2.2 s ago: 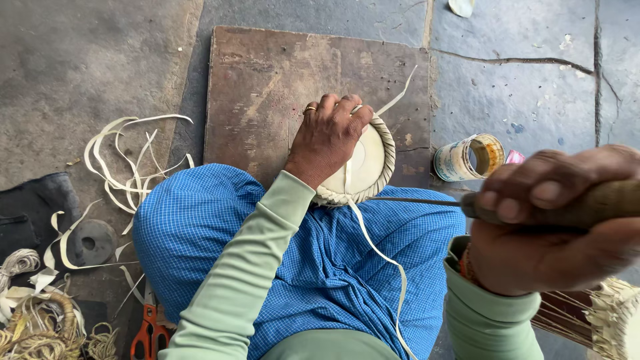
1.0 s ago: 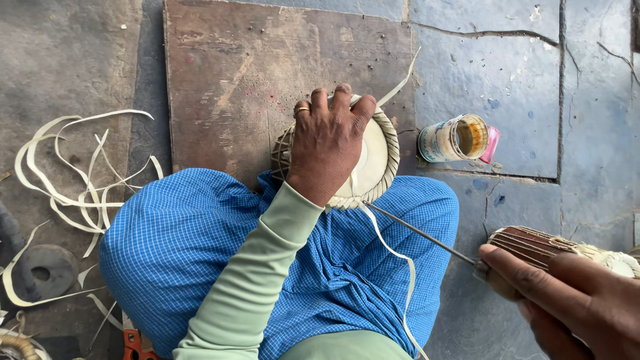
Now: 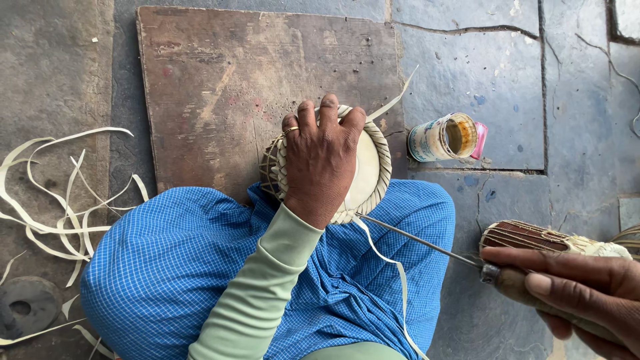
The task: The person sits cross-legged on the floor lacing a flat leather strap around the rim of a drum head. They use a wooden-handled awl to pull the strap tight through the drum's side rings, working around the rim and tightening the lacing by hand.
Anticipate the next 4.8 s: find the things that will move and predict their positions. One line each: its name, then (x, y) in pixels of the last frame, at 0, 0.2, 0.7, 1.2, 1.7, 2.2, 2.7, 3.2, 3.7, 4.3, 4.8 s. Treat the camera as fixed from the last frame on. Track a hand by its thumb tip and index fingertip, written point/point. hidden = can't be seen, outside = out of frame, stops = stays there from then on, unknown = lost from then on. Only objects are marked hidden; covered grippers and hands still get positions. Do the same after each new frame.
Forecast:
small drum with cream head and braided rim: (340, 167) (339, 168) (332, 174) (327, 171) (317, 163) (305, 153) (305, 153) (305, 153) (301, 151) (303, 149) (302, 145)
wooden-handled awl: (489, 273) (482, 280) (412, 315) (401, 281) (353, 283) (355, 280) (355, 280) (355, 280) (344, 272) (349, 268) (353, 271)
flat cream leather lacing strap: (390, 261) (390, 261) (390, 261) (390, 261) (390, 261) (386, 257) (376, 260) (358, 255) (341, 256) (340, 260) (347, 253)
left hand: (348, 125)/(347, 118) (346, 129)/(346, 123) (333, 133)/(338, 124) (320, 131)/(329, 121) (322, 124)/(325, 115) (349, 218)/(349, 214) (354, 255)/(346, 245) (325, 226)/(313, 230) (280, 182)/(272, 187) (283, 179)/(277, 186) (296, 181)/(288, 185)
right hand: (534, 282)/(510, 260) (523, 310)/(490, 271) (441, 325)/(430, 302) (412, 305)/(402, 277) (373, 293)/(351, 276) (359, 239)/(345, 239) (356, 254)/(335, 228) (359, 253)/(344, 217) (332, 294)/(333, 248) (335, 287)/(331, 248) (339, 284)/(336, 252)

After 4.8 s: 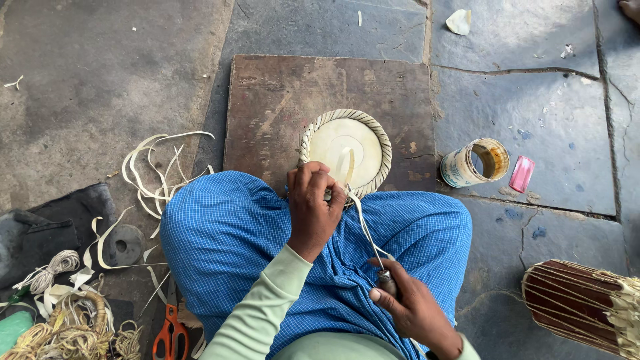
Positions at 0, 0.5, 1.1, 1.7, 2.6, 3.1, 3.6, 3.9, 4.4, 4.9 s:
small drum with cream head and braided rim: (345, 154) (345, 153) (348, 154) (352, 156) (352, 166) (342, 179) (353, 194) stops
wooden-handled awl: (384, 275) (388, 278) (388, 278) (391, 280) (380, 310) (374, 289) stops
flat cream leather lacing strap: (365, 230) (355, 198) (358, 220) (378, 237) (373, 258) (361, 256) (362, 254) (379, 276) (359, 254) (353, 244)
left hand: (339, 185)/(332, 187) (334, 182)/(330, 183) (349, 190)/(342, 188) (356, 196)/(354, 192) (345, 207)/(343, 206) (338, 222)/(330, 220) (346, 239)/(339, 236) (338, 237)/(335, 233) (334, 250)/(338, 231) (336, 244)/(338, 225)
right hand: (371, 288)/(373, 261) (354, 187)/(351, 180) (365, 189)/(375, 183) (380, 294)/(391, 259) (379, 316)/(375, 294) (374, 256)/(368, 256) (365, 271)/(365, 276) (405, 323)/(404, 332) (359, 272)/(355, 276) (370, 261)/(364, 272)

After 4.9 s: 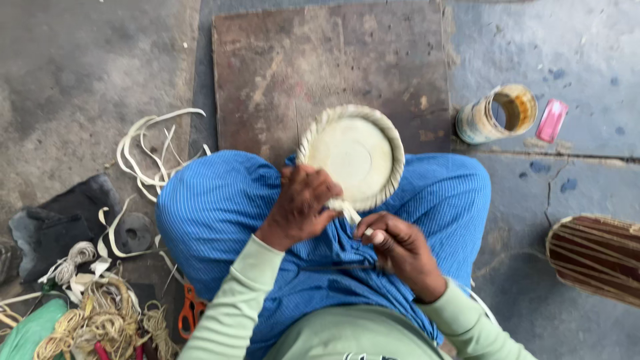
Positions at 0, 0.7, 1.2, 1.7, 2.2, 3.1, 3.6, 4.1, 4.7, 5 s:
small drum with cream head and braided rim: (351, 157) (334, 104) (326, 118) (320, 114) (335, 107) (349, 109) (368, 115) (360, 119) (341, 114) (336, 114)
wooden-handled awl: (364, 265) (418, 253) (437, 217) (435, 210) (434, 210) (484, 186) (507, 140) (527, 198) (486, 191) (467, 173)
flat cream leather lacing strap: (354, 217) (368, 206) (395, 97) (256, 98) (334, 97) (342, 93) (369, 107) (350, 112) (325, 103) (317, 104)
left hand: (340, 214)/(340, 195) (338, 146)/(336, 134) (333, 78)/(322, 84) (298, 96)/(272, 62) (357, 118)/(342, 118) (376, 117)/(362, 126) (396, 142)/(381, 151) (382, 148)/(367, 157) (358, 131)/(349, 136) (352, 128)/(346, 133)
right hand: (377, 230)/(372, 240) (418, 263)/(412, 237) (439, 240)/(430, 212) (439, 231)/(435, 208) (447, 244)/(452, 204) (538, 232)/(511, 182) (571, 167)/(523, 137) (585, 230)/(547, 193) (526, 226)/(499, 186) (514, 224)/(479, 173)

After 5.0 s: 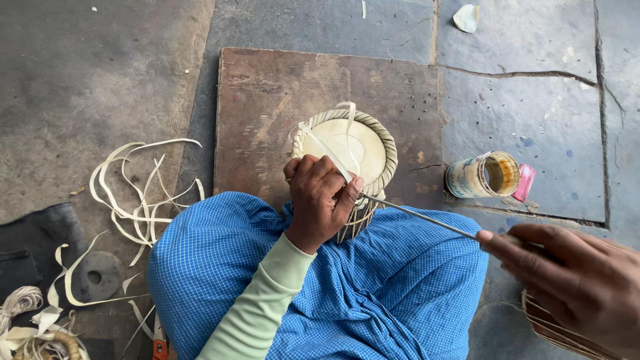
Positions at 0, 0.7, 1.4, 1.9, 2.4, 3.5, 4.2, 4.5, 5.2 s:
wooden-handled awl: (484, 241) (452, 223) (377, 228) (387, 272) (377, 279) stops
flat cream leather lacing strap: (327, 151) (320, 141) (309, 122) (317, 122) (343, 129) (316, 155) (384, 143) (395, 161) (390, 174)
left hand: (362, 179)/(352, 182) (357, 166)/(348, 167) (339, 149)/(329, 151) (345, 156)/(336, 160) (357, 195)/(358, 191) (349, 184)/(345, 172) (357, 201)/(355, 188) (350, 191)/(346, 188) (356, 196)/(352, 191)
right hand: (509, 284)/(480, 234) (461, 256)/(449, 224) (375, 268)/(378, 230) (364, 279)/(355, 236) (394, 213)/(377, 199) (350, 192)/(343, 184) (365, 203)/(367, 168) (375, 198)/(379, 175) (361, 202)/(359, 186)

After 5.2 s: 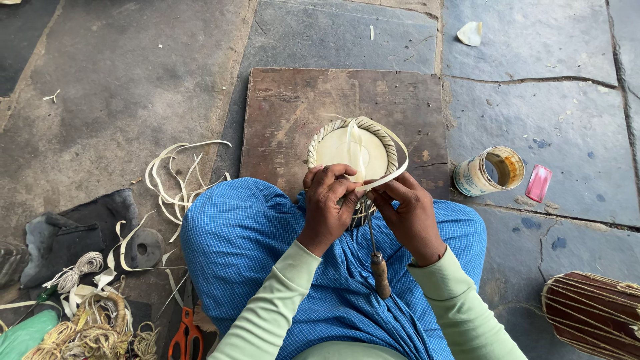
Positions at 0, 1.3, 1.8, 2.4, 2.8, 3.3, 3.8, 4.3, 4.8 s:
small drum with cream head and braided rim: (352, 161) (366, 151) (337, 150) (348, 162) (357, 164) (351, 164) stops
wooden-handled awl: (377, 257) hidden hidden (391, 305) (367, 246) stops
flat cream leather lacing strap: (396, 172) (404, 187) (396, 215) (384, 254) (397, 257) (371, 207) (366, 210) stops
left hand: (364, 190)/(361, 187) (395, 166)/(393, 160) (375, 156)/(369, 148) (368, 194)/(367, 188) (369, 206)/(375, 199) (360, 211)/(364, 201) (362, 222)/(360, 200) (376, 203)/(350, 187) (367, 197)/(354, 193)
right hand: (370, 197)/(367, 182) (382, 212)/(387, 188) unknown

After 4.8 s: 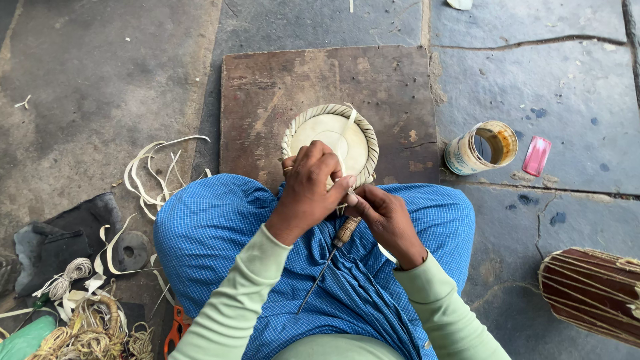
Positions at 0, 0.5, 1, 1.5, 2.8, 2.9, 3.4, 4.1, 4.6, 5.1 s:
small drum with cream head and braided rim: (331, 148) (330, 154) (327, 154) (325, 157) (329, 153) (332, 153) (329, 160) (343, 168) (347, 168) (348, 170)
wooden-handled awl: (337, 243) (337, 243) (337, 243) (337, 243) (336, 246) (337, 245) (405, 247) (386, 188) (420, 252) (476, 290)
flat cream leather lacing strap: (351, 194) (352, 206) (345, 205) (343, 214) (360, 236) (358, 240) (372, 267) stops
left hand: (353, 182)/(338, 179) (349, 205)/(342, 194) (337, 204)/(342, 193) (340, 208)/(339, 197) (358, 194)/(339, 178) (359, 186)/(346, 179) (339, 185)/(330, 189) (331, 163)/(325, 164) (334, 160)/(329, 154) (337, 162)/(331, 156)
right hand: (351, 199)/(348, 203) (352, 215)/(353, 217) (346, 215)/(348, 218) (343, 224)/(348, 222) (371, 232)/(359, 221) (363, 234)/(350, 223) (449, 251)/(446, 217) (481, 206)/(486, 199) (507, 301)/(476, 277) outside/(507, 318)

